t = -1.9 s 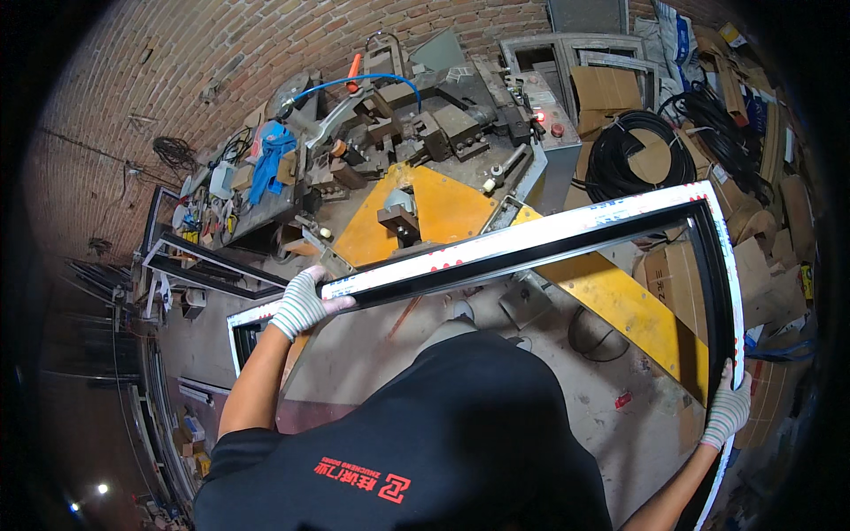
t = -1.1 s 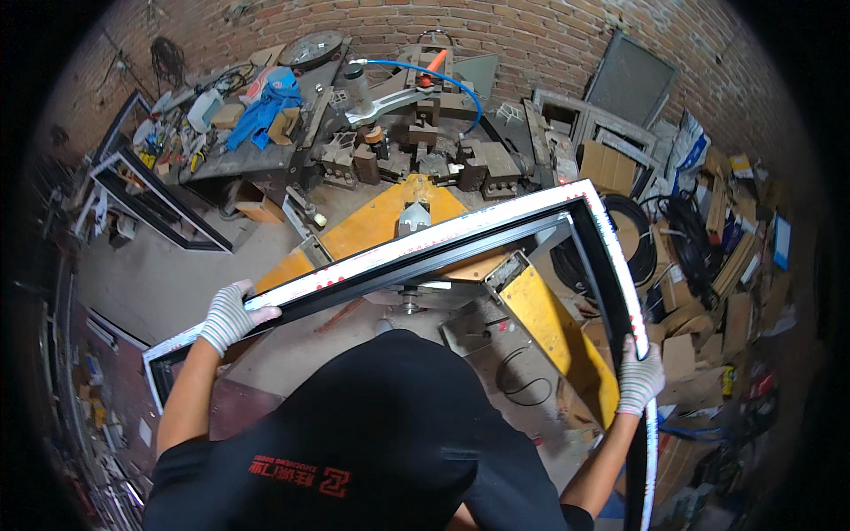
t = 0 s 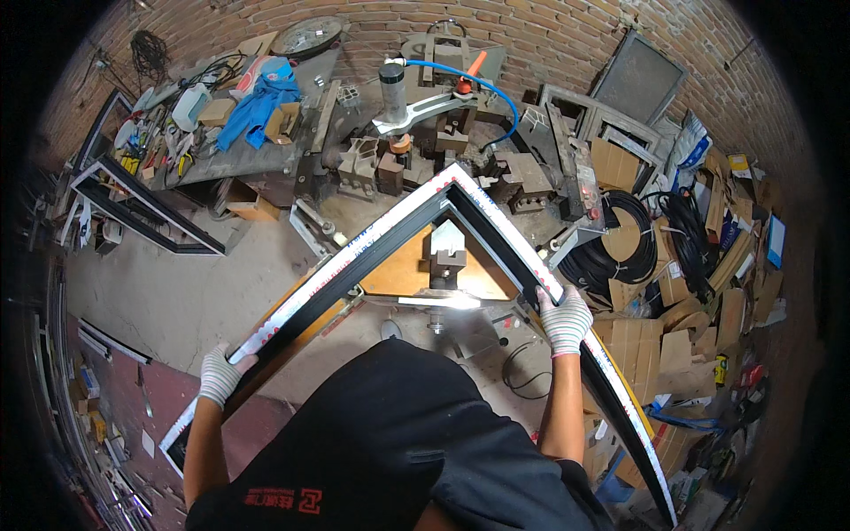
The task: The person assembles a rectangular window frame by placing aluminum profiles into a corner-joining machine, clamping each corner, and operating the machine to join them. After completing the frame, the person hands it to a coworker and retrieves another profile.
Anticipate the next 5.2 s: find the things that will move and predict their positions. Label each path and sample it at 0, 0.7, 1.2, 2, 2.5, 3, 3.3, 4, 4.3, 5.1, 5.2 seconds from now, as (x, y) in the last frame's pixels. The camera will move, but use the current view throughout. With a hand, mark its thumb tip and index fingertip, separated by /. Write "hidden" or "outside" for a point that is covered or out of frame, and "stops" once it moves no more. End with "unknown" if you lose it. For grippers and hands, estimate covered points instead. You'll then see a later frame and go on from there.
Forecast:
black and white aluminum window frame: (449, 186) (449, 192) (512, 257) (582, 343) (448, 208) (449, 202) stops
left hand: (253, 361)/(232, 358) (272, 359)/(253, 356) (266, 353)/(238, 321) (255, 356)/(232, 309) (279, 365)/(247, 318) (279, 365)/(246, 321) (311, 331)/(277, 288) (416, 234)/(396, 213) (419, 229)/(396, 216) (415, 235)/(394, 228) (415, 235)/(393, 227)
right hand: (539, 292)/(563, 295) (535, 288)/(556, 293) (554, 341)/(584, 314) (589, 396)/(625, 375) (601, 391)/(634, 369) (598, 394)/(632, 371) (580, 359)/(612, 334) (497, 256)/(516, 245) (491, 253)/(514, 246) (485, 254)/(509, 248) (484, 254)/(508, 248)

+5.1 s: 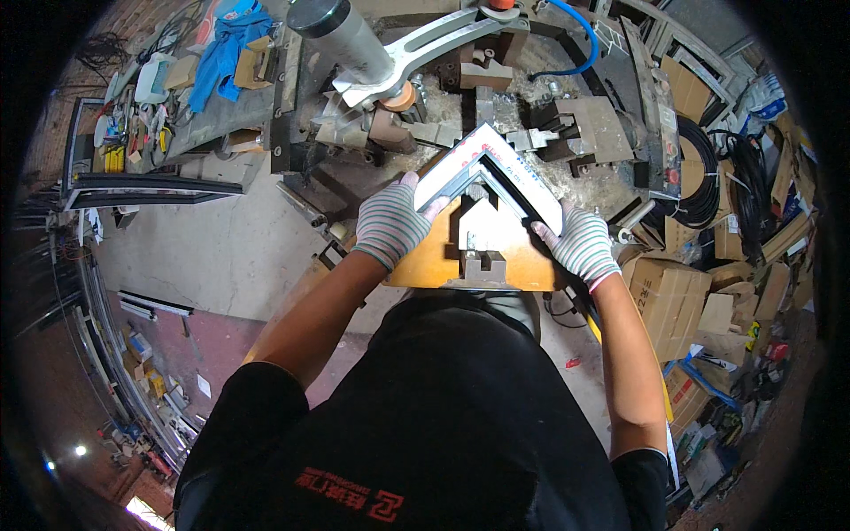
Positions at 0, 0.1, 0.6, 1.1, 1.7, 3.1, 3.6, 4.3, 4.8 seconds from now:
swivel clamp arm with pneumatic cylinder: (382, 64) (382, 64) (382, 57) (515, 87) (513, 86) (533, 118) stops
left hand: (440, 203)/(413, 190) (440, 202)/(411, 189) (381, 80)/(336, 51) (522, 138)/(504, 87) (484, 128)/(457, 87) (414, 211)/(410, 183) (422, 218)/(412, 188) stops
right hand: (533, 226)/(564, 213) (532, 226)/(563, 214) (531, 222)/(561, 210) (533, 219)/(560, 206) (532, 216)/(559, 199) (535, 224)/(551, 208) (537, 229)/(541, 204) (539, 231)/(545, 208) (541, 230)/(556, 205)

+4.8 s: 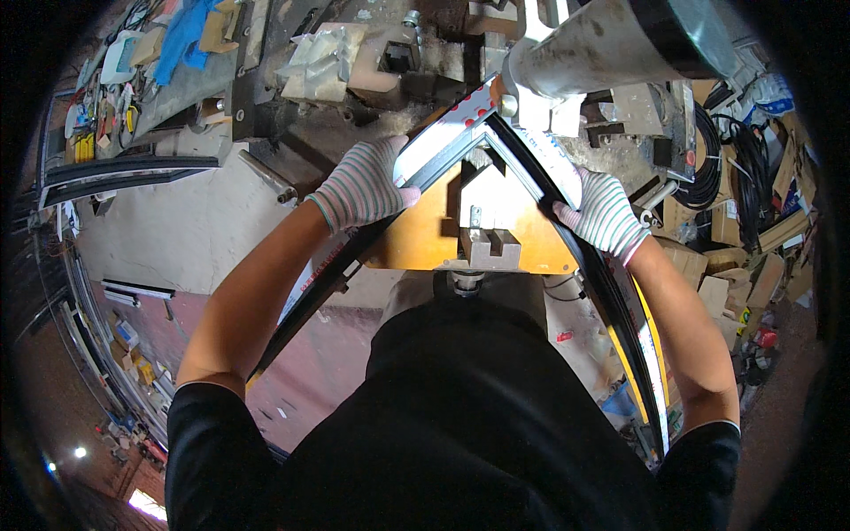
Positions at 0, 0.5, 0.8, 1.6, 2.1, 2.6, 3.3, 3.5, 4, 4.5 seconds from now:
black and white aluminum window frame: (489, 117) (497, 111) (509, 107) (516, 102) (513, 104) (507, 111) (503, 110) (503, 116) (504, 123) (495, 113)
left hand: (418, 192)/(403, 151) (422, 195)/(411, 146) (426, 195)/(414, 142) (431, 194)/(419, 141) (429, 197)/(416, 143) (429, 194)/(418, 143) (429, 193)/(416, 142) (428, 198)/(417, 147) stops
right hand: (551, 205)/(568, 177) (560, 210)/(567, 172) (566, 211)/(569, 170) (567, 212)/(571, 179) (566, 214)/(570, 177) (570, 216)/(571, 182) (567, 218)/(566, 174) (569, 220)/(570, 185) (571, 224)/(568, 181) (563, 212)/(574, 175)

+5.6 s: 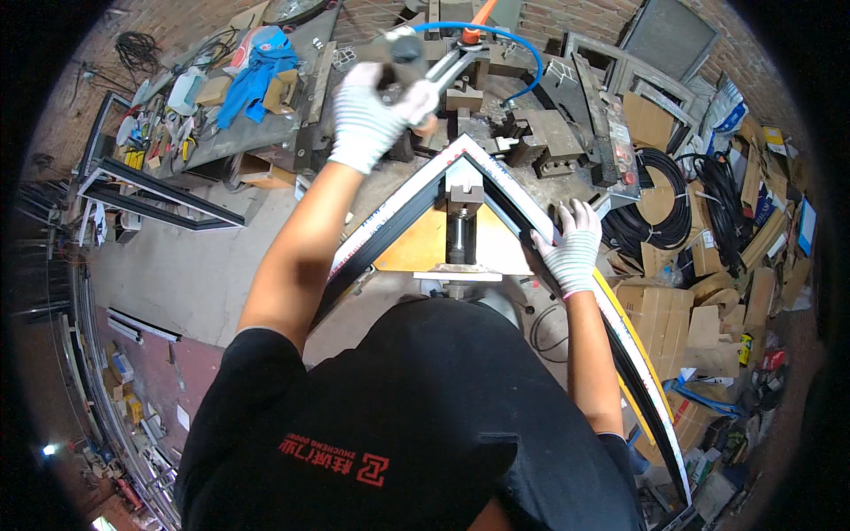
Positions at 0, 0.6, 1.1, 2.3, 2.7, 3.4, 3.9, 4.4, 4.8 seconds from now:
black and white aluminum window frame: (464, 149) (466, 156) (468, 158) (425, 172) (415, 287) (347, 299) (471, 342) (631, 376) (656, 372)
swivel clamp arm with pneumatic cylinder: (418, 73) (397, 59) stops
left hand: (427, 89)/(399, 69) (344, 285)/(320, 277) (349, 289)/(322, 283) (292, 316)/(257, 302) (252, 364)/(234, 357) (252, 392)/(244, 389) (245, 381)/(231, 373) (398, 350)/(397, 318) (524, 346)/(540, 314)
right hand: (538, 236)/(563, 206) (591, 317)/(609, 294) (593, 317)/(610, 299) (596, 334)/(624, 327) (498, 343)/(528, 335) (429, 333)/(457, 310) (494, 351)/(516, 332) (565, 361)/(588, 344) (581, 405)/(600, 394)

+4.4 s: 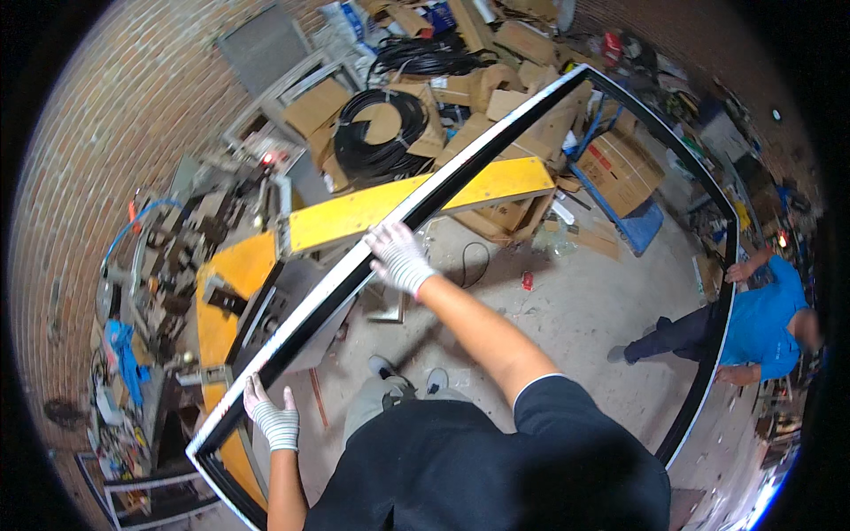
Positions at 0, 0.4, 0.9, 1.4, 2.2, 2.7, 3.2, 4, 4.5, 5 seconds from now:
black and white aluminum window frame: (425, 202) (458, 172) (505, 133) (544, 95) (491, 154) (425, 232) (327, 286) (183, 274) (177, 270) (185, 265)
left hand: (285, 393)/(251, 374) (337, 298)/(315, 272) (407, 230)/(390, 205) (461, 175)/(441, 157) (485, 171)/(456, 171) (441, 268)/(406, 289) (350, 433)/(327, 462) (268, 487)/(262, 508) (247, 461)/(241, 480) (247, 450)/(241, 469)
right hand: (374, 266)/(369, 239) (433, 265)/(432, 240) (612, 253)/(621, 244) (658, 141)/(669, 137) (660, 133)/(668, 137) (626, 96)/(634, 96) (525, 106)/(538, 103) (363, 198)/(373, 179) (340, 198)/(357, 181) (345, 200)/(359, 182)

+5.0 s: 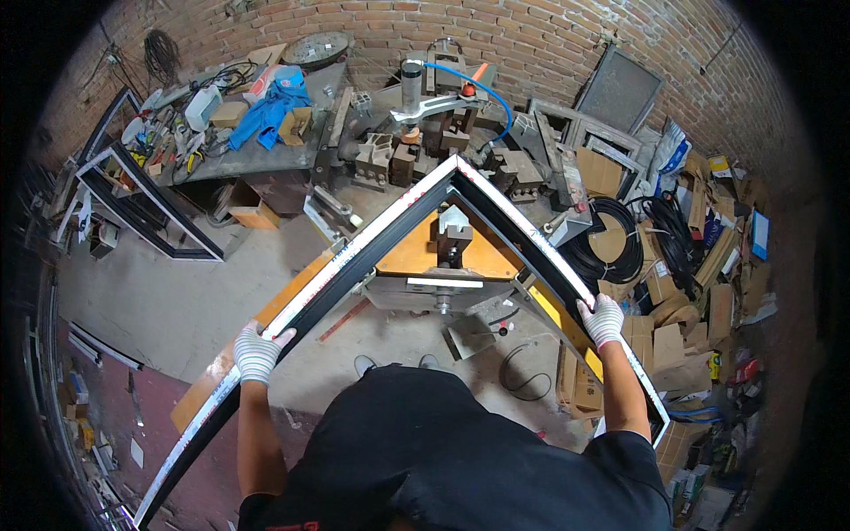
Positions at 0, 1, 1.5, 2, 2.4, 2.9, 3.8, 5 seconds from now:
black and white aluminum window frame: (454, 173) (450, 185) (491, 221) (515, 251) (450, 189) (341, 266) (450, 188) (450, 194)
left hand: (294, 336)/(262, 333) (289, 322)/(264, 321) (281, 339)/(257, 291) (278, 338)/(254, 290) (295, 343)/(266, 301) (299, 340)/(270, 296) (338, 303)/(315, 261) (425, 225)/(410, 217)
right hand: (579, 304)/(597, 306) (567, 311)/(586, 306) (552, 327)/(577, 288) (552, 323)/(571, 288) (562, 318)/(577, 288) (569, 310)/(581, 282) (538, 290)/(554, 255) (479, 236)/(495, 233)

